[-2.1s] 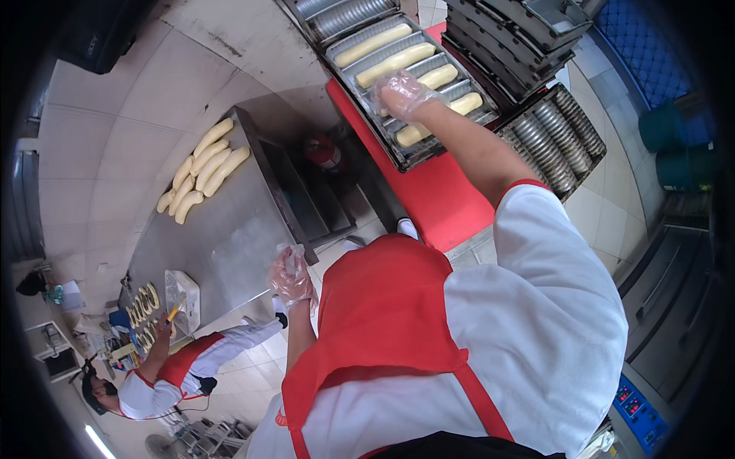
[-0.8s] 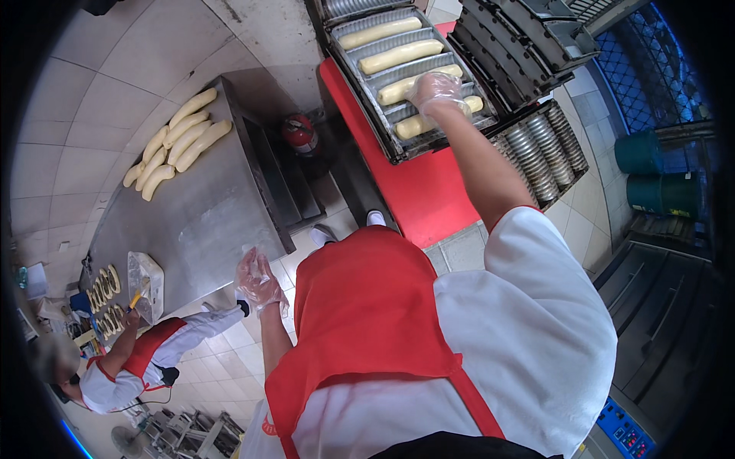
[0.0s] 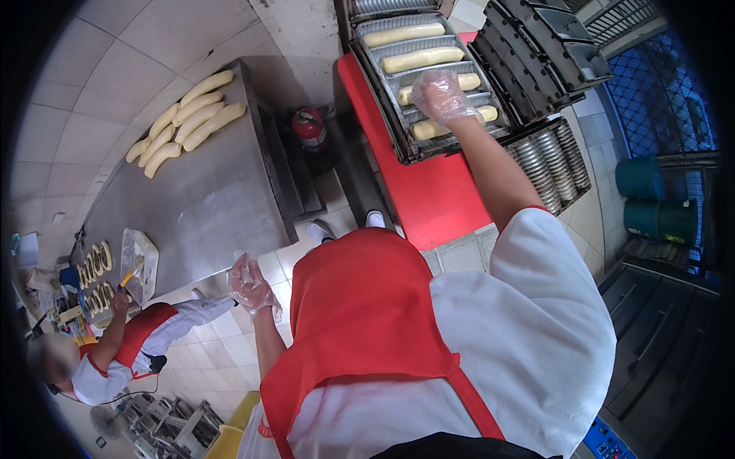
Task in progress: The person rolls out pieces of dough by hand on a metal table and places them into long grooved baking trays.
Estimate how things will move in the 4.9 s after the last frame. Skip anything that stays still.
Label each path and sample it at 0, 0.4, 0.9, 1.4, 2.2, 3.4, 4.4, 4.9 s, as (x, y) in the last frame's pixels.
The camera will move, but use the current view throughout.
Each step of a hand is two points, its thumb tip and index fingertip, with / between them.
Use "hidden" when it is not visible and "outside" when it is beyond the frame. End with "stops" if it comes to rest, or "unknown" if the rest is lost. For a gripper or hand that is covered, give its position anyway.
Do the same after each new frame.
left hand: (252, 261)/(246, 257) (250, 276)/(244, 272) (233, 278)/(228, 273) (314, 312)/(327, 304) (365, 290)/(362, 254) (405, 17)/outside (468, 137)/(486, 95) (450, 116)/(445, 105)
right hand: (418, 97)/(420, 95) (397, 106)/(395, 106) (287, 217)/(297, 216) (315, 251)/(272, 234) (458, 290)/(411, 266) (547, 238)/(545, 237) (460, 154)/(467, 135) (454, 144)/(454, 134)

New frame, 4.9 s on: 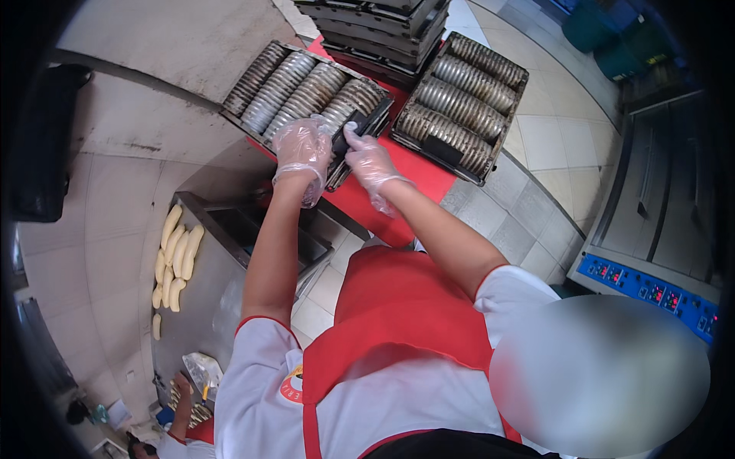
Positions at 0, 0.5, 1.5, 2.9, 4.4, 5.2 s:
grooved metal baking tray with hinged lid: (462, 106) (468, 105) (345, 73) (285, 98) (279, 96) (279, 96)
left hand: (323, 133)/(317, 126) (435, 83)/(411, 91) (283, 149)/(272, 156) (264, 135)/(271, 159) (119, 81)/(137, 60) (293, 361)/(235, 363)
right hand: (346, 151)/(347, 139) (505, 137)/(515, 144) (444, 40)/(433, 40) (345, 143)/(322, 121) (437, 208)/(442, 185) (266, 360)/(216, 315)

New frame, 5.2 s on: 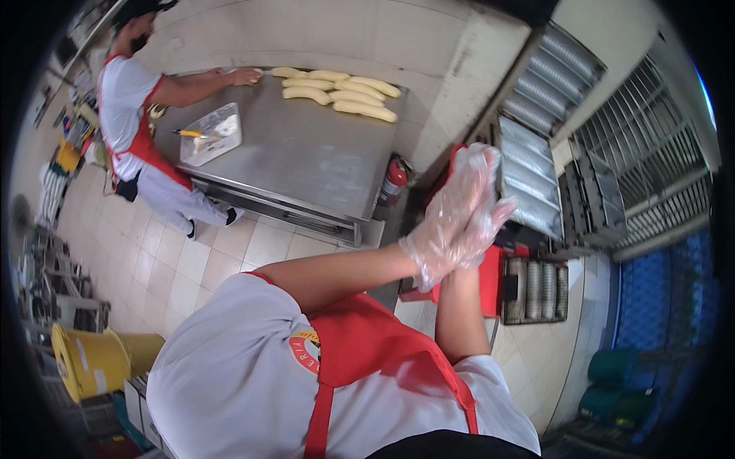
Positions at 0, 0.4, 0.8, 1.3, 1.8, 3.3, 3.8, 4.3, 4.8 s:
pale dough log: (288, 72) (288, 72) (288, 72) (288, 72) (288, 72) (314, 172) (326, 171) (326, 174) (324, 168)
left hand: (479, 225)/(485, 175) (322, 149)/(323, 145) (256, 170)/(262, 175) (227, 141)/(239, 146) (251, 69)/(280, 64) (305, 190)/(312, 170) (296, 169)/(300, 153) (291, 165)/(292, 153) (261, 140)/(262, 138)
right hand: (511, 203)/(483, 157) (334, 97)/(355, 76) (238, 120)/(238, 116) (233, 109)/(231, 110) (261, 64)/(280, 50) (308, 183)/(319, 165) (340, 173)/(347, 163) (341, 178)/(354, 159) (320, 175)/(341, 150)

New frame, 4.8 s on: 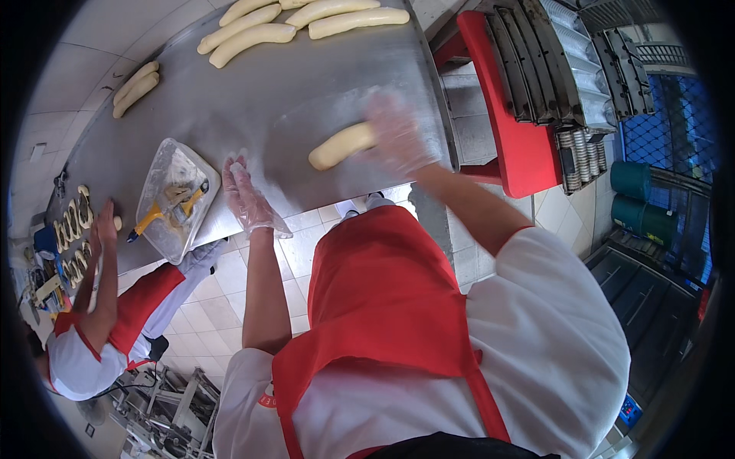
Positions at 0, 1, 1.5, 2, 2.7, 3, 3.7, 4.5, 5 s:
left hand: (239, 165)/(232, 155) (258, 150)/(261, 139) (258, 157)/(261, 146) (254, 170)/(255, 159) (317, 158)/(312, 156) (315, 154)/(310, 153) (311, 156)/(307, 156) (284, 195)/(282, 192) (269, 216)/(267, 211)
right hand: (357, 153)/(364, 103) (332, 145)/(328, 127) (324, 147)/(315, 138) (324, 153)/(311, 153) (395, 120)/(391, 105) (413, 112)/(408, 99) (413, 100)/(408, 89) (417, 98)/(414, 87) (412, 98)/(408, 88)

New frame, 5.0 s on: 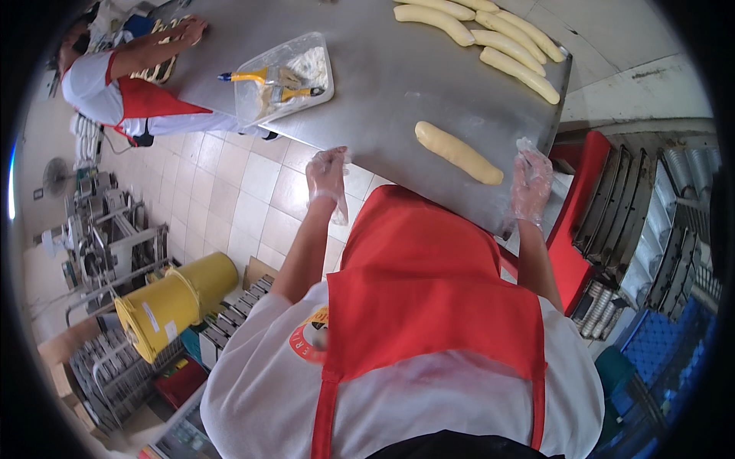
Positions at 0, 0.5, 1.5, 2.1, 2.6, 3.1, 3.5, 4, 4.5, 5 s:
pale dough log: (459, 153) (459, 153) (457, 156) (441, 160) (450, 149) (450, 153) (601, 180) (662, 190) stops
left hand: (339, 156)/(340, 152) (342, 152)/(348, 138) (437, 150)/(424, 110) (431, 163)/(440, 131) (418, 157)/(417, 124) (417, 159)/(424, 123) (583, 175)/(594, 149) (656, 171)/(658, 168) (652, 175)/(651, 166) (501, 59)/(479, 48)
right hand: (517, 159)/(520, 149) (392, 154)/(379, 137) (464, 178)/(491, 157) (441, 168)/(457, 146) (474, 167)/(487, 149) (468, 172)/(486, 149) (602, 202)/(601, 176) (670, 208)/(669, 191) (667, 199)/(665, 190) (656, 184)/(659, 173)

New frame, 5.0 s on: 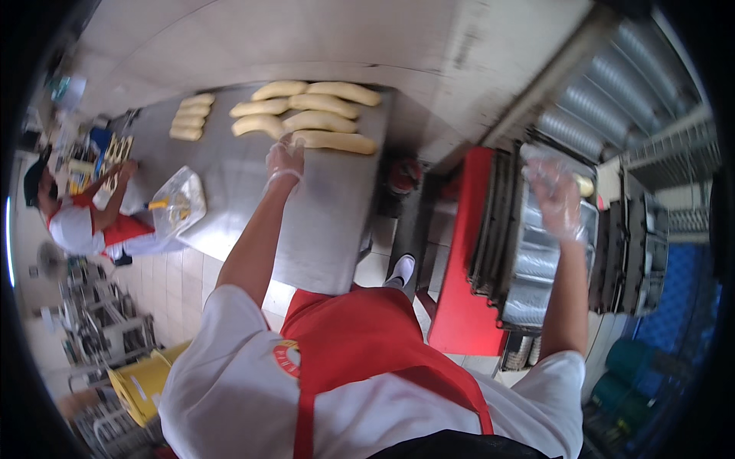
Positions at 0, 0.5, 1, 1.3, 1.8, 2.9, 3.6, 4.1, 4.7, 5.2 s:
pale dough log: (568, 180) (568, 180) (568, 180) (568, 180) (568, 180) (568, 180) (568, 180) (554, 172) stops
pale dough log: (334, 141) (345, 151) (283, 213) (290, 252) (295, 243) (509, 207) (554, 211) stops
left hand: (309, 140)/(296, 137) (319, 162)/(310, 151) (272, 231)/(270, 206) (283, 259)/(285, 237) (277, 252)/(278, 229) (476, 214)/(494, 180) (540, 213)/(544, 195) (378, 214)/(381, 198) (316, 229)/(311, 216) (312, 243)/(307, 232)
right hand: (523, 180)/(525, 163) (367, 161)/(373, 136) (291, 227)/(286, 202) (288, 262)/(293, 239) (308, 243)/(311, 223) (514, 253)/(527, 207) (584, 200)/(582, 193) (561, 179)/(566, 176) (572, 179)/(579, 177) (558, 178)/(568, 181)

